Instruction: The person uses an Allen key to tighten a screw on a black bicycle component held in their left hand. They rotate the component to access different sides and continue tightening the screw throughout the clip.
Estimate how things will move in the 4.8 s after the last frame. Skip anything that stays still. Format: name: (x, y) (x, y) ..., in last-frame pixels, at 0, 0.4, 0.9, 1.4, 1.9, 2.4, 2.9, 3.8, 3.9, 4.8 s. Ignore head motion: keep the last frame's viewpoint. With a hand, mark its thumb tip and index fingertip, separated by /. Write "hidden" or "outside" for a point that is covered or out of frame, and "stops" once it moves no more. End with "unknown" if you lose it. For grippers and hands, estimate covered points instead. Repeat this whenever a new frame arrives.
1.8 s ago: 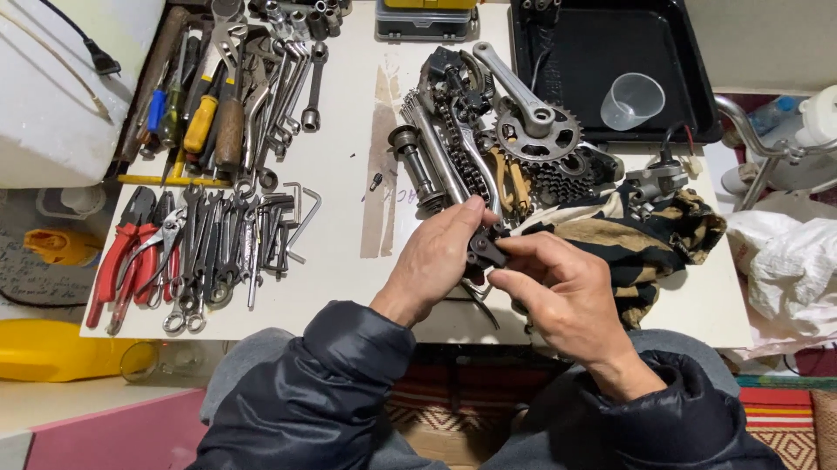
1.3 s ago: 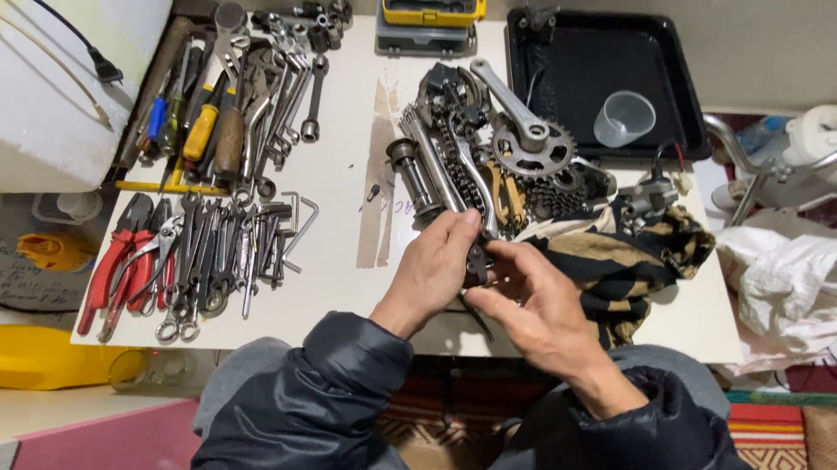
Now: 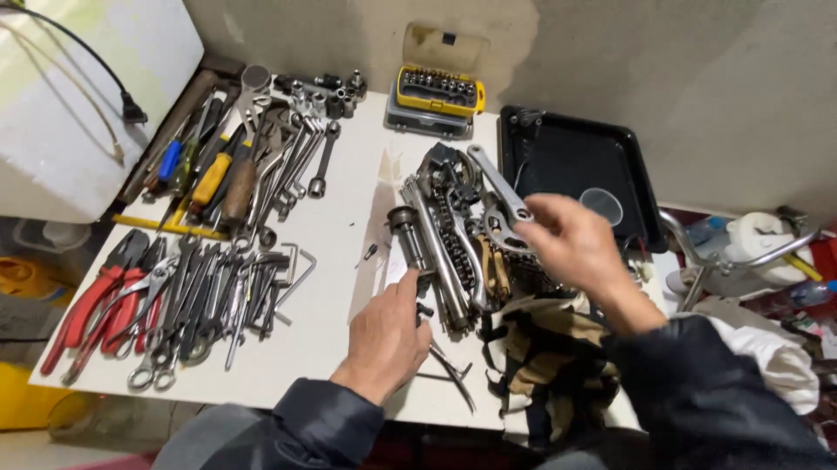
black bicycle brake caliper with short prongs: (422, 311) (412, 322) (402, 323) (391, 324) (380, 325) (386, 331) (391, 326) (398, 327) (398, 327) hidden
black bicycle brake caliper with round pivot and mounting bracket: (527, 120) (527, 120) (527, 120) (537, 119) (501, 189) (443, 304) (413, 316) (419, 320) (419, 320) (419, 339)
left hand: (419, 324)/(413, 277) (392, 326)/(404, 308) (387, 342)/(395, 303) (369, 331)/(388, 307) (379, 358)/(361, 318) (391, 368)/(374, 315) (407, 359)/(387, 300) (398, 355)/(379, 328) (395, 353)/(378, 328) (423, 341)/(441, 316)
right hand: (514, 229)/(521, 202) (541, 133)/(556, 110) (529, 128)/(542, 102) (534, 132)/(548, 118) (564, 167)/(556, 162) (454, 318)/(456, 293) (423, 333)/(426, 310) (496, 343)/(497, 334) (495, 342)/(497, 336) (494, 311)/(487, 294)

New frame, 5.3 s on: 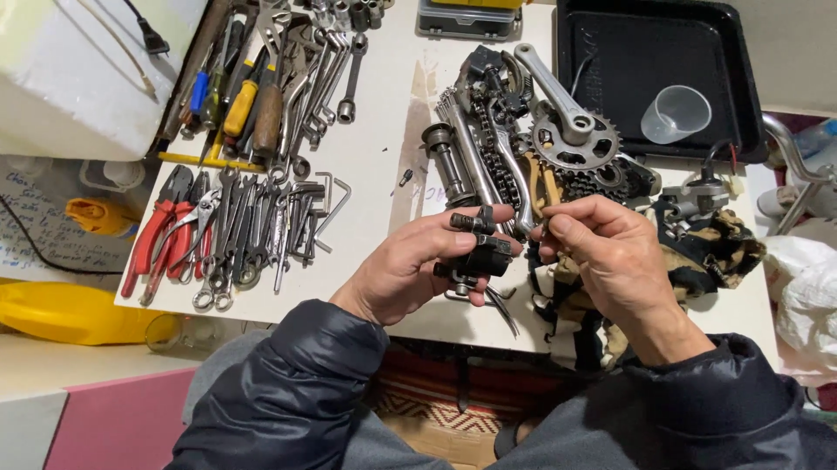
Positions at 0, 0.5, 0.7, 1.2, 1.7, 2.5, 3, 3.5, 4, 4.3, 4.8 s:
black bicycle brake caliper with round pivot and mounting bracket: (476, 247) (501, 237) (501, 234) (498, 245) (493, 247) (493, 252) (494, 255) (500, 264) (498, 263) (498, 266) (501, 270)
small black adjuster screw: (538, 231) (543, 230) (540, 233) (535, 241) (522, 248) (526, 258) (522, 262) (530, 260) (526, 262) stops
left hand: (469, 244)/(509, 216) (501, 264)/(525, 195) (511, 274)/(511, 188) (516, 275)/(517, 211) (504, 271)/(509, 210) (504, 276)/(508, 218) (500, 272)/(507, 233) (491, 265)/(515, 238) (488, 267)/(511, 239) (488, 268)/(513, 243) (490, 277)/(510, 243)
right hand: (554, 220)/(548, 209) (560, 224)/(557, 208) (559, 227)/(555, 213) (549, 242)/(550, 221) (522, 253)/(520, 243) (536, 256)/(532, 244) (529, 257)/(528, 255) (535, 256)/(537, 256) (535, 261)/(531, 256) (533, 265)/(534, 264) (528, 272)/(534, 271)

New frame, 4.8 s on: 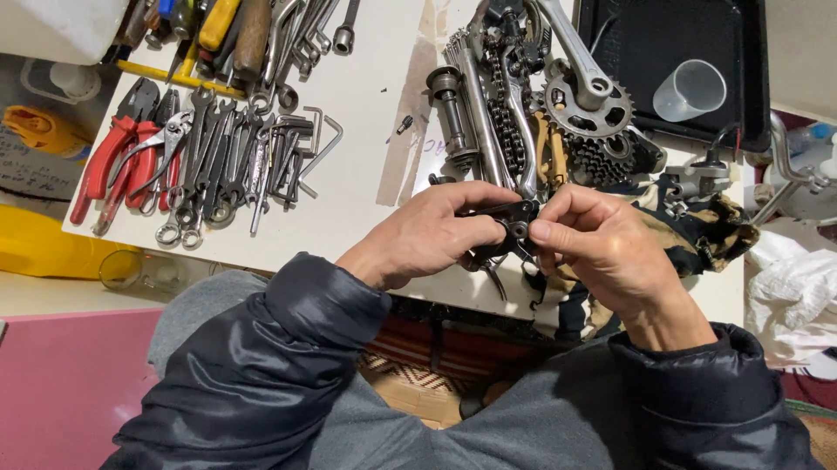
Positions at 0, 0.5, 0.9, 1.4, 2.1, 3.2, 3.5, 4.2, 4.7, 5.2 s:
black bicycle brake caliper with round pivot and mounting bracket: (506, 228) (501, 222) (500, 211) (491, 213) (488, 215) stops
small black adjuster screw: (530, 224) (528, 225) (526, 226) (525, 231) (518, 240) (514, 239) (516, 234) (512, 239) (511, 235) (514, 233)
left hand: (497, 233)/(518, 200) (491, 223)/(509, 193) (493, 204)/(518, 186) (506, 239)/(523, 184) (499, 252)/(517, 190) (497, 252)/(517, 191) (500, 249)/(515, 186) (494, 253)/(514, 192) (495, 248)/(510, 188) (495, 246)/(509, 185)
right hand: (533, 233)/(539, 234) (530, 224)/(533, 221) (539, 229)/(534, 213) (537, 233)/(536, 224) (531, 229)/(530, 253) (526, 232)/(526, 247) (531, 228)/(523, 237) (524, 230)/(529, 256) (522, 234)/(519, 247) (514, 245)/(514, 234)

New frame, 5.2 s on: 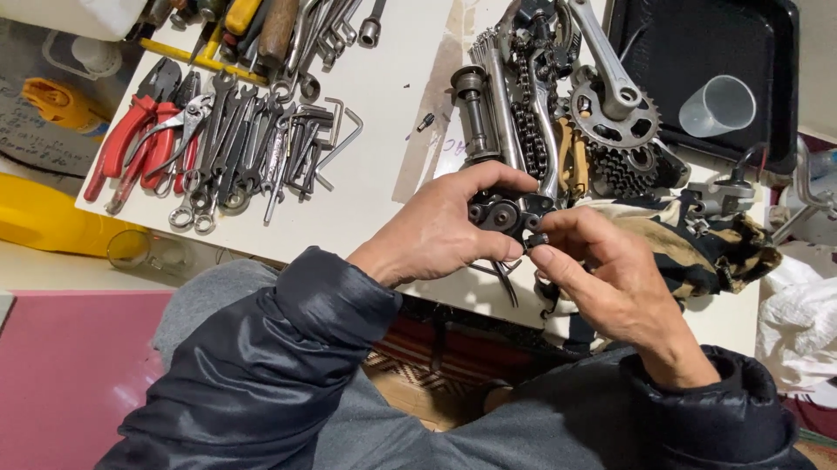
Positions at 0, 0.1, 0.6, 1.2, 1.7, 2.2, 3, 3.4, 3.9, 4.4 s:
right hand: (536, 253)/(535, 241) (535, 252)/(535, 248) (535, 252)/(531, 239) (533, 246)/(536, 239) (534, 239)/(540, 247) (530, 239)/(536, 242) (538, 236)/(534, 243) stops

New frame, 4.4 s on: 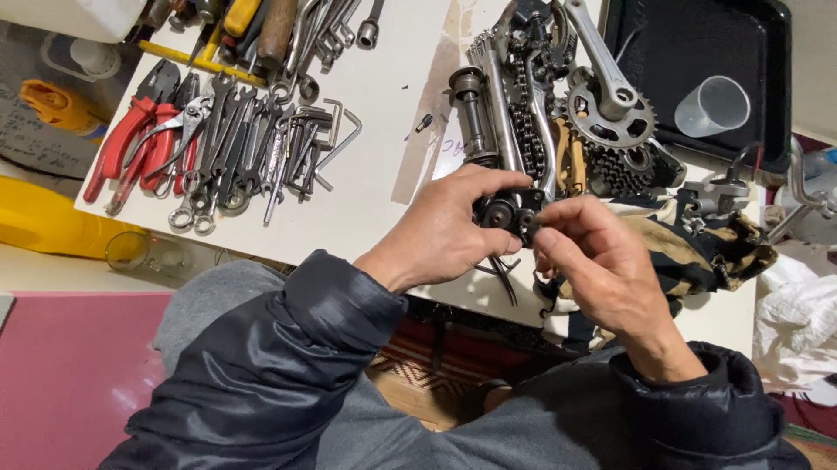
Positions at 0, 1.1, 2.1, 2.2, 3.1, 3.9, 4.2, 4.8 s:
right hand: (540, 233)/(533, 227) (536, 238)/(531, 242) (529, 246)/(530, 235) (530, 244)/(533, 242) (537, 236)/(529, 228) stops

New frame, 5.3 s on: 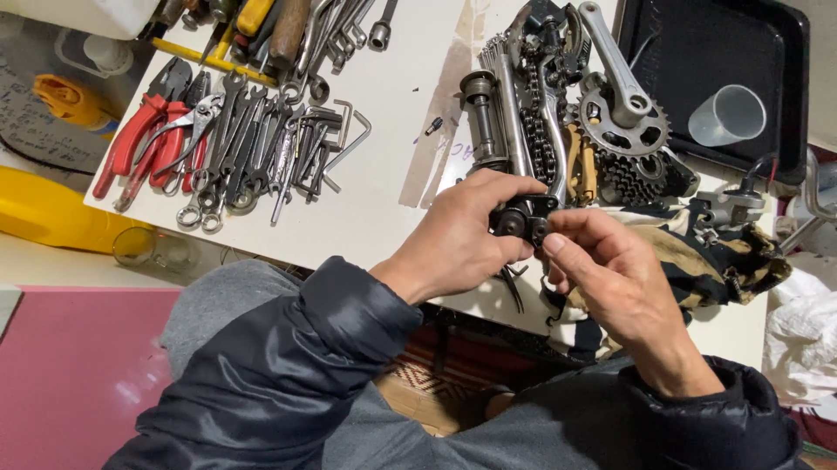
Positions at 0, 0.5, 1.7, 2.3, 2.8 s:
black bicycle brake caliper with round pivot and mounting bracket: (522, 221) (521, 220) (535, 201) (506, 163) outside
small black adjuster screw: hidden hidden (558, 213) (525, 179) hidden
left hand: (527, 252)/(542, 189) (522, 250)/(537, 187) (465, 218)/(482, 165) (426, 129)/(419, 108) (440, 117)/(449, 108)
right hand: (549, 242)/(541, 239) (547, 239)/(541, 239) (567, 213)/(565, 202) (531, 174)/(537, 165) (718, 15)/(724, 19)

